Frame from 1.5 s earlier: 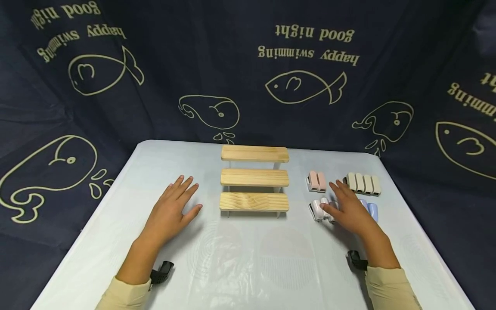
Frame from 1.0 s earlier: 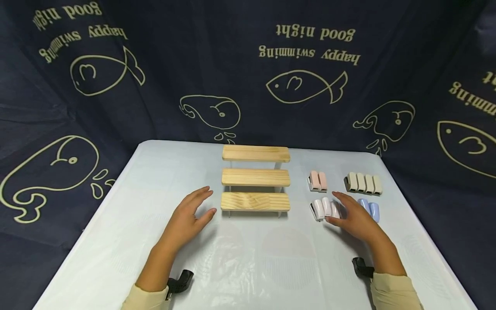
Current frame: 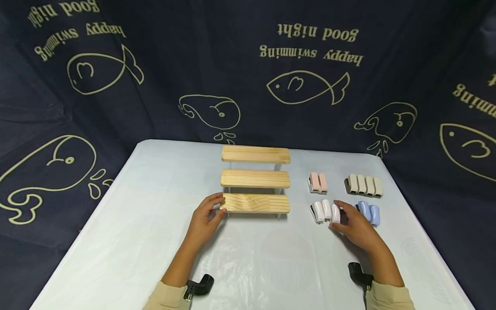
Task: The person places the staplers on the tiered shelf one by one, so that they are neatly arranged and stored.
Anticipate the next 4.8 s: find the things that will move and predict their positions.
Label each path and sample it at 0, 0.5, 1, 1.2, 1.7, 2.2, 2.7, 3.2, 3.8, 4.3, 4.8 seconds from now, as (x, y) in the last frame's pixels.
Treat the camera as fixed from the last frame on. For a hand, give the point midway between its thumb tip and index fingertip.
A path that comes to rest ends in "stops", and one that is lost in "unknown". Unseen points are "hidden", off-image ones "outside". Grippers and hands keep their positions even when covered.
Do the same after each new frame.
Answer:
white mini stapler: (336, 214) (335, 214) (335, 215) (336, 214) (339, 208) (324, 201) (305, 188) (288, 176) (266, 159) (246, 151) (233, 146)
right hand: (335, 214) (336, 215) (337, 215) (338, 214) (340, 208) (325, 201) (305, 189) (288, 175) (266, 158) (245, 150) (232, 145)

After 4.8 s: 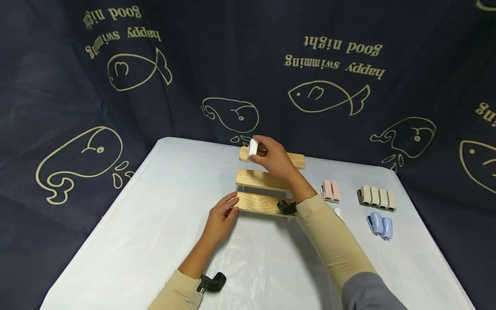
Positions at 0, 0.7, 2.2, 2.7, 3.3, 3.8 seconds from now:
right hand: (252, 147) (249, 146) (336, 208) (337, 214) stops

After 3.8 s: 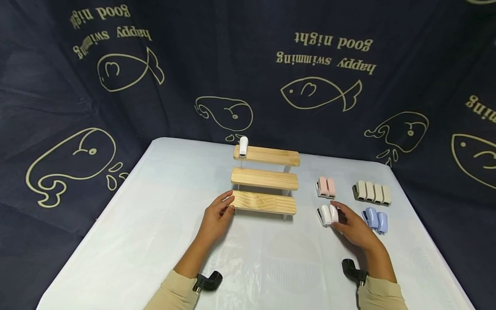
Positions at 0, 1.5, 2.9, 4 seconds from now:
white mini stapler: (333, 214) (331, 206) (302, 185) (264, 153)
right hand: (333, 214) (332, 206) (301, 185) (263, 152)

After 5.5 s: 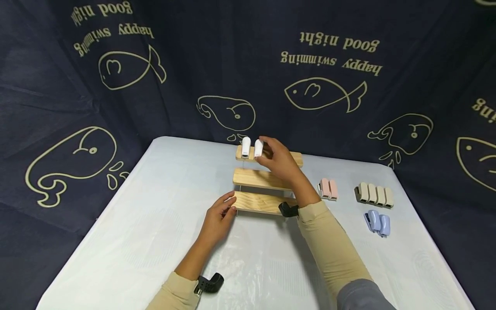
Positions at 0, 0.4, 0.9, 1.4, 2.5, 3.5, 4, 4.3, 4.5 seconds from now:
right hand: (259, 148) (270, 158) (297, 182) (325, 203) (327, 216) (327, 217) (325, 216) (326, 213) (327, 211)

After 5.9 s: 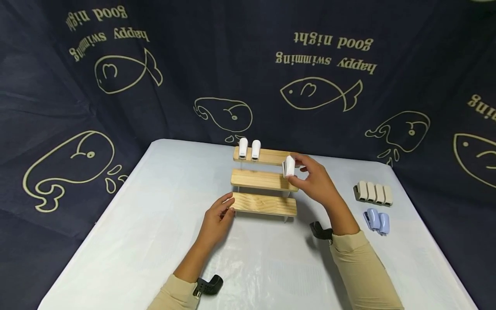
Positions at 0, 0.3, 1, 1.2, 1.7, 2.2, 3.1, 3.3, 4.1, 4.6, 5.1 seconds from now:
white mini stapler: (289, 167) (279, 157) (270, 150) stops
right hand: (290, 167) (280, 156) (269, 149) (268, 150) (268, 150) (275, 158) (337, 193) (355, 201) (384, 219) (382, 223) (385, 225)

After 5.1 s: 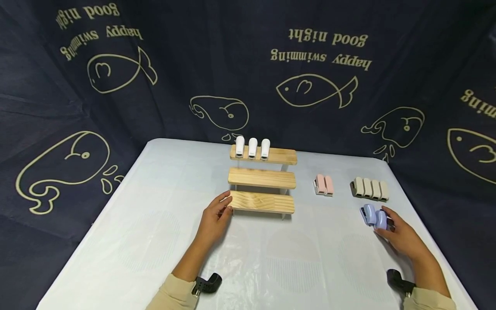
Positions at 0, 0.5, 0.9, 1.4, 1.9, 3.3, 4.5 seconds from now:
blue mini stapler: (381, 220) (380, 222) (383, 220) (375, 204) (330, 174) (277, 150) (277, 151)
right hand: (381, 220) (380, 221) (384, 219) (375, 203) (331, 173) (280, 152) (368, 200)

